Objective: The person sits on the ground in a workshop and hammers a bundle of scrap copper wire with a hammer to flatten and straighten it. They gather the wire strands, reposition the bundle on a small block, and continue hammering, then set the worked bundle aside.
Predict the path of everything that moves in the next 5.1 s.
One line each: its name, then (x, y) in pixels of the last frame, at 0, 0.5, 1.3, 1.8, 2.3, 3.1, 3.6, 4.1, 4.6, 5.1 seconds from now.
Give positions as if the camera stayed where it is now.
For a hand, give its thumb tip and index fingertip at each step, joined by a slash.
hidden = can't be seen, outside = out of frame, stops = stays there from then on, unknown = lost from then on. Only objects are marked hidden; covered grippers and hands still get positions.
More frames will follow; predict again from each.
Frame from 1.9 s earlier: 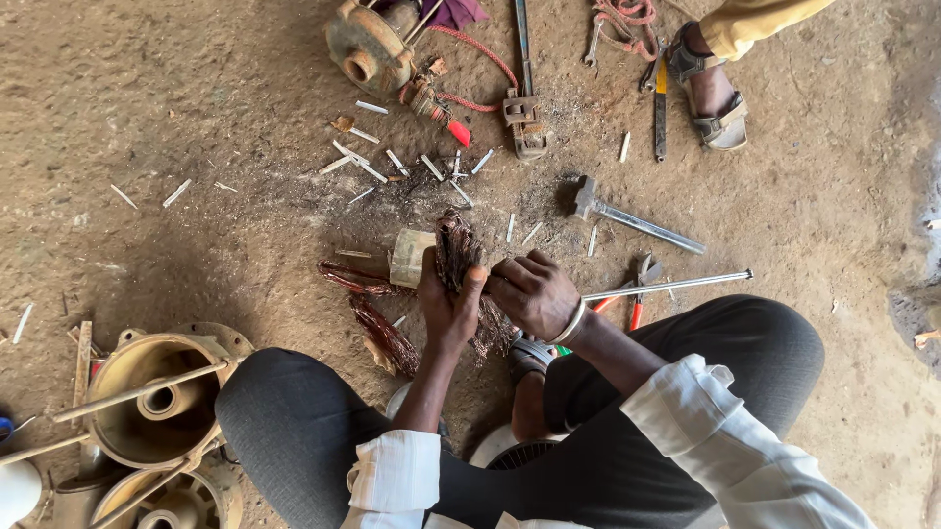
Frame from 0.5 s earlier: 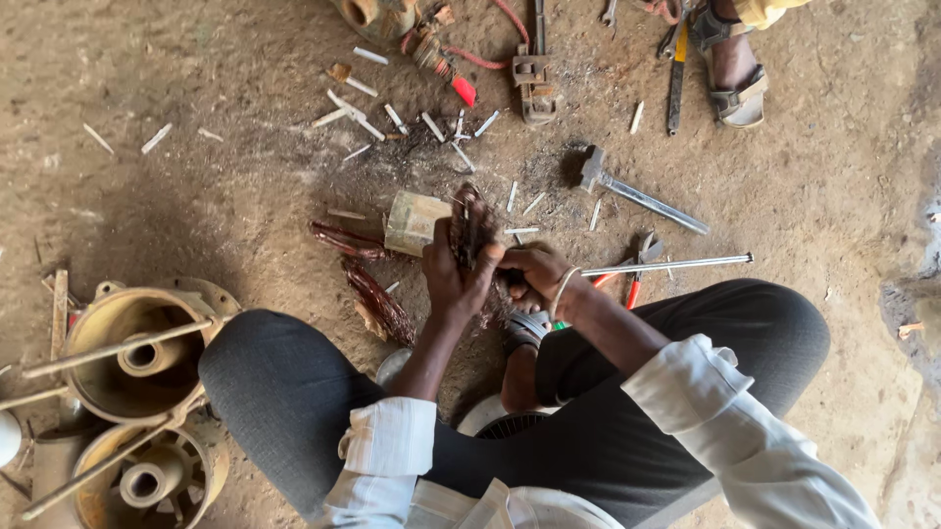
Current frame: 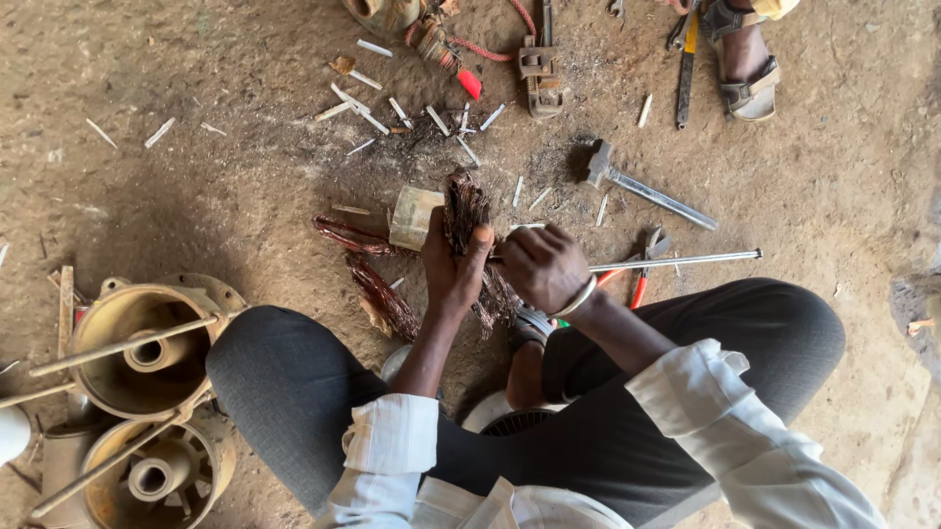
dark copper wire bundle: (472, 244) (484, 252) (515, 228) (573, 222) (540, 208) stops
reddish copper wire bundle: (382, 294) (382, 294) (382, 294) (380, 298) (361, 315) (330, 323) (143, 517) outside outside (45, 437)
orange-brown insulation paper scrap: (375, 313) (375, 313) (375, 313) (381, 312) (387, 311) (290, 364) (173, 429) (88, 425) (81, 485) (181, 348)
left hand: (482, 231)/(471, 223) (491, 240)/(479, 226) (499, 225)/(473, 199) (394, 288)/(366, 300) (376, 303)/(369, 304) (323, 302)/(327, 306) (157, 507)/(126, 479) outside/(3, 517) outside (150, 379)/(118, 380)
right hand: (494, 265)/(507, 250) (500, 260)/(505, 259) (536, 230)/(531, 244) (513, 166)/(510, 165) (353, 264)/(337, 217) (340, 303)/(331, 298) (307, 335)/(299, 315) (310, 346)/(299, 322) (340, 436)/(347, 417) (319, 308)/(312, 313)

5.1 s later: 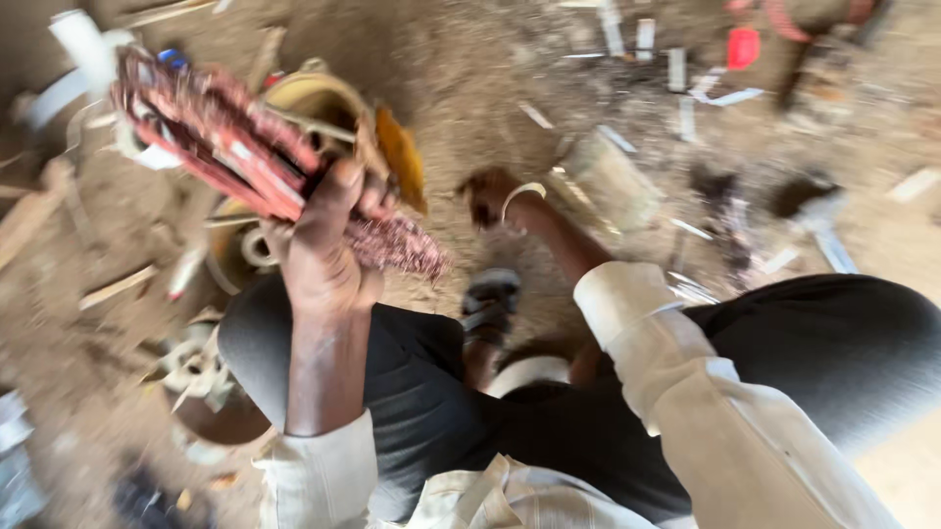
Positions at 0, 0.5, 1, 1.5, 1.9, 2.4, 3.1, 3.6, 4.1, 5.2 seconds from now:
reddish copper wire bundle: (272, 169) (645, 147) (691, 168) (693, 109) (680, 129) (675, 154) (649, 207) (637, 257) (662, 181) (655, 163)
orange-brown insulation paper scrap: (394, 159) (640, 170) (655, 214) (737, 138) (875, 39) stops
left hand: (351, 171)/(324, 154) (634, 164)/(633, 140) (662, 214)/(691, 141) (666, 147)/(689, 87) (673, 169)/(678, 141) (677, 206)/(687, 163) (659, 235)/(678, 212) (638, 297)/(643, 275) (655, 225)/(654, 205) (616, 173)/(605, 140)
right hand: (458, 190)/(449, 191) (782, 58)/(779, 55) (709, 157)/(705, 141) (769, 145)/(767, 131) (756, 128)/(761, 141) (693, 151)/(714, 118) (710, 202)/(709, 139) (654, 239)/(666, 226) (671, 229)/(708, 169) (704, 172)/(699, 151)

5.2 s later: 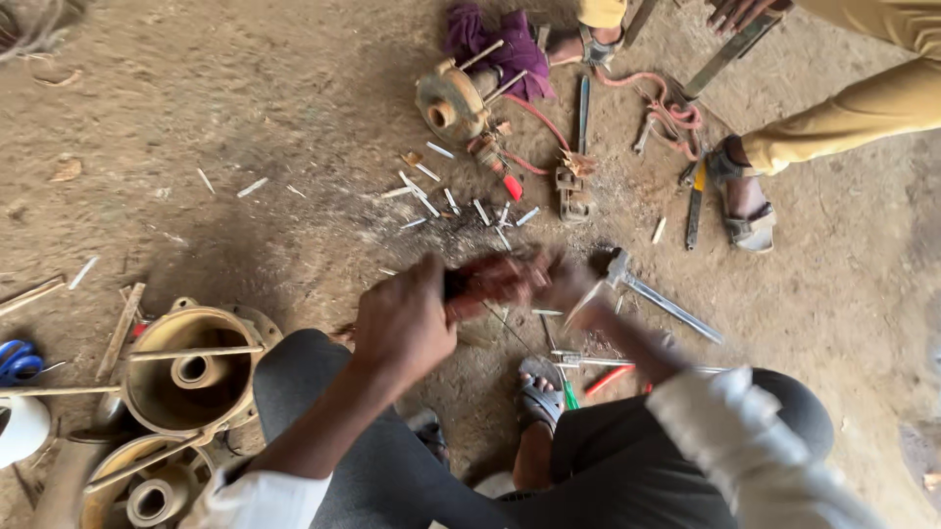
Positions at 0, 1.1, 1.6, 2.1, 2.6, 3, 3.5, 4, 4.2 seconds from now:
reddish copper wire bundle: (463, 289) (516, 411) (480, 305) (510, 297) (482, 300) (464, 299) (443, 310) (489, 287) (512, 289)
left hand: (452, 303)/(434, 285) (491, 398)/(495, 387) (491, 330)/(482, 317) (494, 328)/(476, 308) (484, 301)/(473, 315) (480, 309)/(472, 308) (474, 318)/(465, 313) (507, 289)/(505, 269) (534, 309)/(531, 290)
right hand: (515, 278)/(506, 266) (519, 338)/(510, 329) (493, 332)/(492, 324) (445, 271)/(449, 263) (472, 297)/(476, 308) (499, 286)/(497, 276) (608, 291)/(611, 280) (507, 308)/(491, 281) (525, 293)/(536, 279)

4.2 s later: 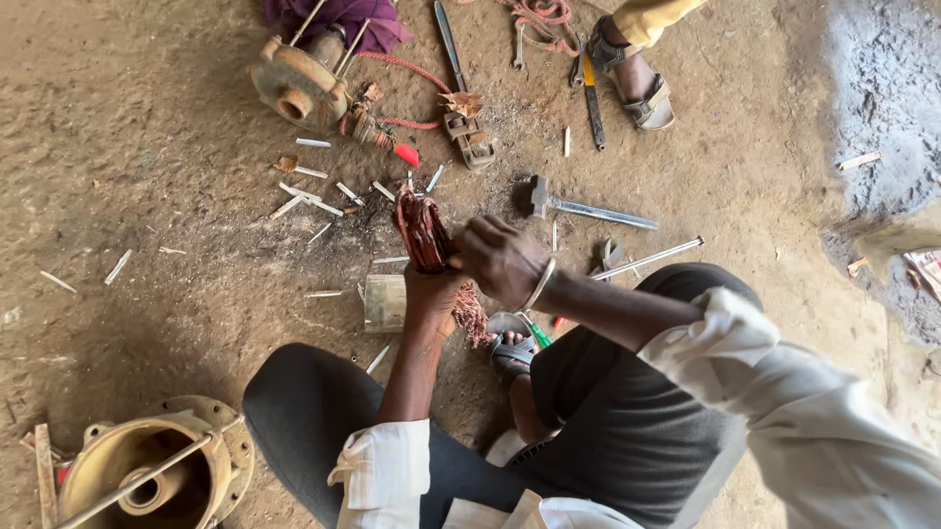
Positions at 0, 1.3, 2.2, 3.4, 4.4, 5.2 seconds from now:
reddish copper wire bundle: (438, 262) (405, 262) (448, 277) (451, 274) (467, 267) (437, 267)
left hand: (470, 270)/(460, 252) (424, 240)/(423, 249) (469, 264)/(467, 263) (423, 258)/(438, 287) (441, 260)/(458, 283) (434, 258)/(449, 266)
right hand: (450, 264)/(456, 244) (467, 312)/(463, 308) (478, 278)/(488, 282) (474, 296)/(479, 266) (480, 289)/(488, 283) (474, 275)/(472, 279)

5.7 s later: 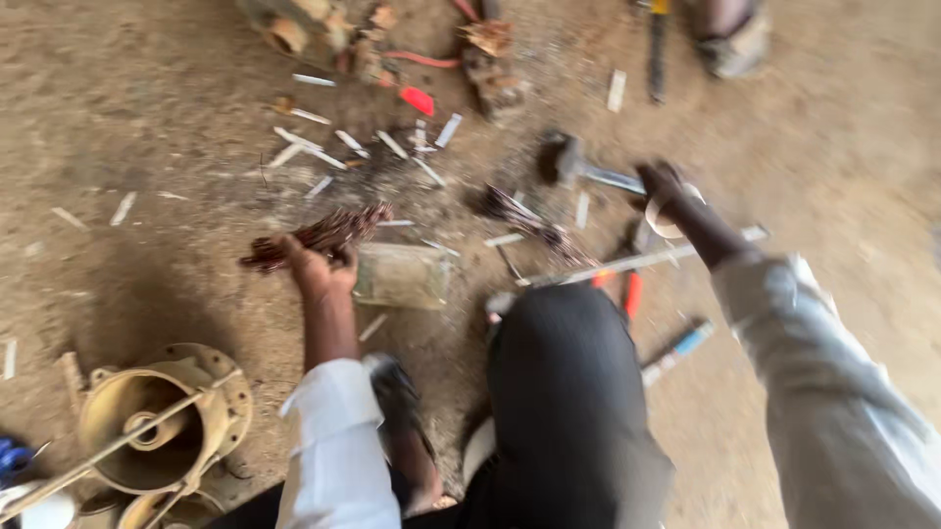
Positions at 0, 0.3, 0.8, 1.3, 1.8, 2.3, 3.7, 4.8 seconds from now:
reddish copper wire bundle: (316, 240) (329, 185) (376, 200) (325, 244) (323, 243) (276, 235) (299, 260) (331, 259)
steel-handled hammer: (606, 175) (598, 177) (478, 168) (243, 180) (273, 204) (270, 193) (286, 225) (322, 236)
left hand: (265, 225)/(308, 215) (322, 205)/(337, 219) (367, 240)/(336, 204) (331, 275)/(289, 251) (336, 266)/(286, 249) (286, 271)/(249, 261) (316, 278)/(279, 263) (347, 272)/(297, 266)
right hand: (623, 197)/(626, 151) (627, 204)/(628, 186) (541, 188)/(569, 190) (346, 187)/(370, 180) (341, 207)/(357, 191) (341, 191)/(370, 182) (324, 227)/(346, 201) (355, 224)/(380, 205)

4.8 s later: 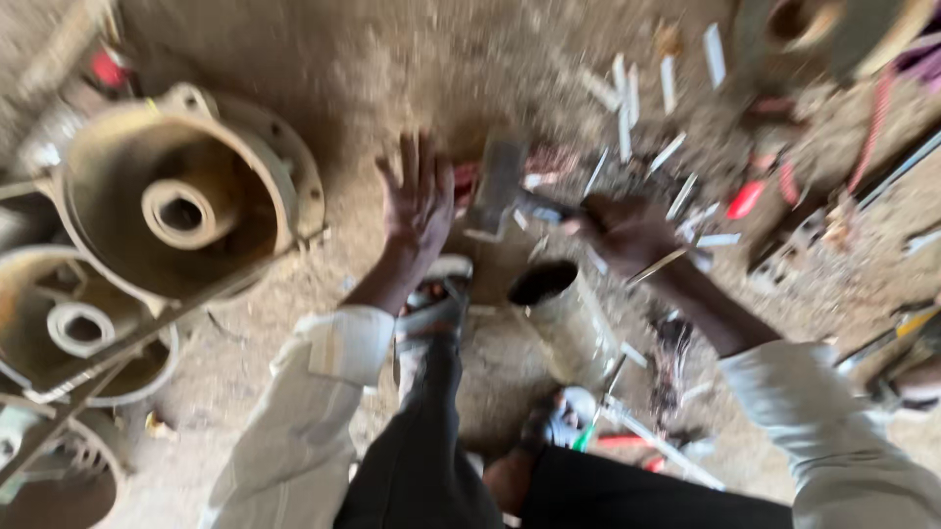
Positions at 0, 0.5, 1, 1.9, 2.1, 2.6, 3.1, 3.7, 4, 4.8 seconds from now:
reddish copper wire bundle: (473, 176) (490, 162) (478, 171) (486, 187) (485, 190) (506, 193) (514, 190) (492, 214) (497, 288) (602, 208)
steel-handled hammer: (537, 203) (603, 174) (677, 199) stops
left hand: (470, 202)/(439, 145) (442, 201)/(449, 141) (477, 215)/(467, 165) (488, 183)/(501, 192) (474, 175)/(500, 194) (509, 183)/(514, 198) (523, 193)/(522, 189) (505, 239)/(516, 229) (522, 276)/(536, 248) (603, 246)/(605, 205)
right hand: (568, 224)/(594, 223) (600, 192)/(617, 188) (469, 248)/(491, 207) (517, 219)/(508, 210) (529, 223)/(521, 219) (555, 230)/(551, 228) (526, 242)/(539, 233) (528, 241)/(526, 250) (531, 259)/(530, 269) (630, 233)/(624, 241)

